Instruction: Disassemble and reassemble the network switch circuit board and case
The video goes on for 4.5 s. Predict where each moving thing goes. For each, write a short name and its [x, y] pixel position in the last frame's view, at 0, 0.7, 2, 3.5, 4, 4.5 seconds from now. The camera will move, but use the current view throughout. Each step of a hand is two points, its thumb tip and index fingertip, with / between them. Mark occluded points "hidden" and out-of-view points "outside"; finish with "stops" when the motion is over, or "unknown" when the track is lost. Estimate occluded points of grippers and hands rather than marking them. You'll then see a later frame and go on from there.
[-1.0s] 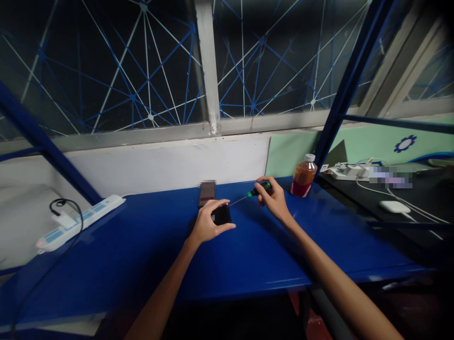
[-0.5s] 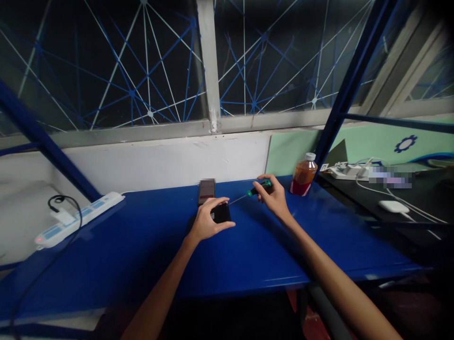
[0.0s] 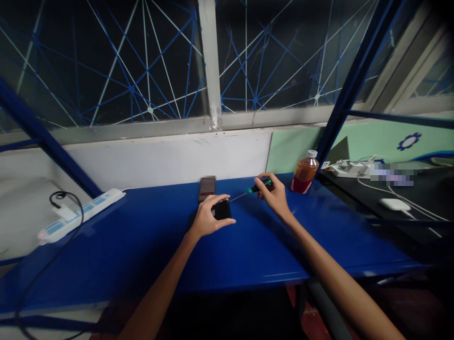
black network switch: [219, 212] [218, 212] [217, 212] [210, 222] stops
left hand: [236, 221]/[231, 197] [236, 221]/[231, 198] [235, 221]/[231, 197] [238, 232]/[237, 207] [238, 231]/[237, 207] [234, 214]/[233, 210]

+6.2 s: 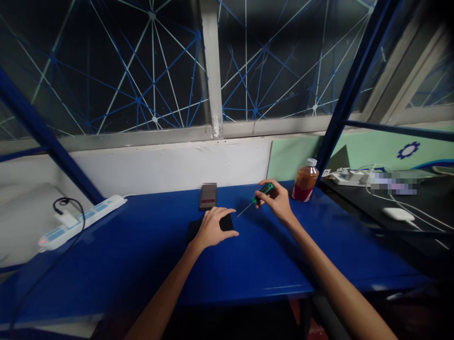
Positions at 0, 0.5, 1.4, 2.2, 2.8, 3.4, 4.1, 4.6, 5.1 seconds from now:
black network switch: [213, 227] [217, 217] stops
left hand: [239, 234]/[237, 211] [235, 221]/[231, 205] stops

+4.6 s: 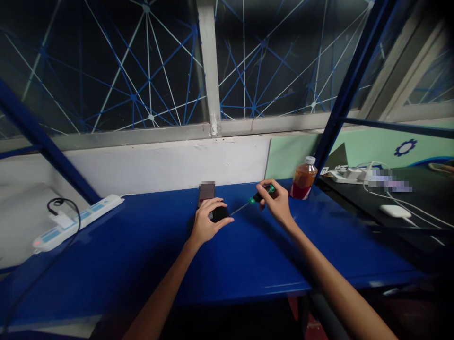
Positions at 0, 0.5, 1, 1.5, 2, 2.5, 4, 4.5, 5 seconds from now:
black network switch: [215, 215] [216, 216] [216, 216] [215, 216] [216, 216] [216, 216] [215, 214] [214, 215] [210, 224]
left hand: [233, 218]/[229, 208] [232, 219]/[228, 208] [233, 219]/[229, 209] [233, 219]/[229, 209] [233, 219]/[229, 209] [233, 219]/[229, 208] [232, 218]/[227, 202] [231, 218]/[226, 202] [236, 229]/[232, 207]

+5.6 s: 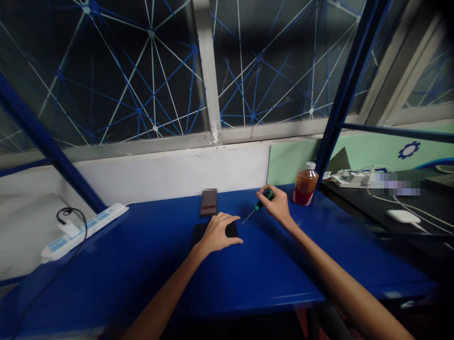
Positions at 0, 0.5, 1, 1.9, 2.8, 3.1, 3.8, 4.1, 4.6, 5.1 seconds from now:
black network switch: [216, 233] [217, 232] [216, 230] [220, 223] [221, 223] [220, 224] [215, 234] stops
green and black screwdriver: [258, 206] [258, 205] [257, 204] [257, 201] [257, 201] [256, 201] [257, 220] stops
left hand: [244, 243]/[241, 219] [239, 248]/[236, 219] [238, 241]/[234, 217] [235, 234]/[232, 212] [235, 235]/[232, 212] [235, 234]/[231, 213] [236, 247]/[234, 221] stops
right hand: [259, 193]/[261, 195] [258, 193]/[261, 197] [259, 192]/[261, 196] [261, 190]/[263, 193] [259, 192]/[262, 189] [257, 195]/[260, 192] [259, 222]/[261, 222] [256, 227]/[260, 219] [255, 223]/[261, 223] [254, 227]/[260, 220]

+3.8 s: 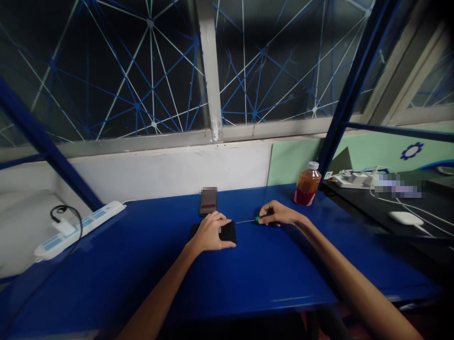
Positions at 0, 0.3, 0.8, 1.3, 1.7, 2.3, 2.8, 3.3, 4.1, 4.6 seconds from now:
right hand: [260, 222]/[262, 222] [257, 227]/[261, 219] [256, 223]/[261, 223] [254, 227]/[260, 220] [257, 223]/[264, 226] [254, 219]/[258, 220] [252, 228]/[258, 222] [253, 225]/[257, 219] [251, 228]/[256, 220] [251, 221]/[255, 220]

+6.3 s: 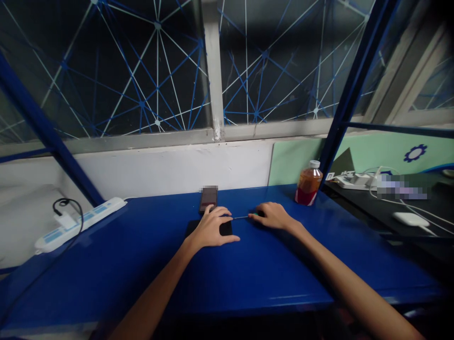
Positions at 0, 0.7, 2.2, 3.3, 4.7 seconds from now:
green and black screwdriver: [254, 215] [256, 214] [254, 228] stops
right hand: [250, 215]/[260, 218] [252, 212]/[262, 216] [252, 229]/[265, 234] [259, 234]/[266, 234] [254, 236]/[261, 234]

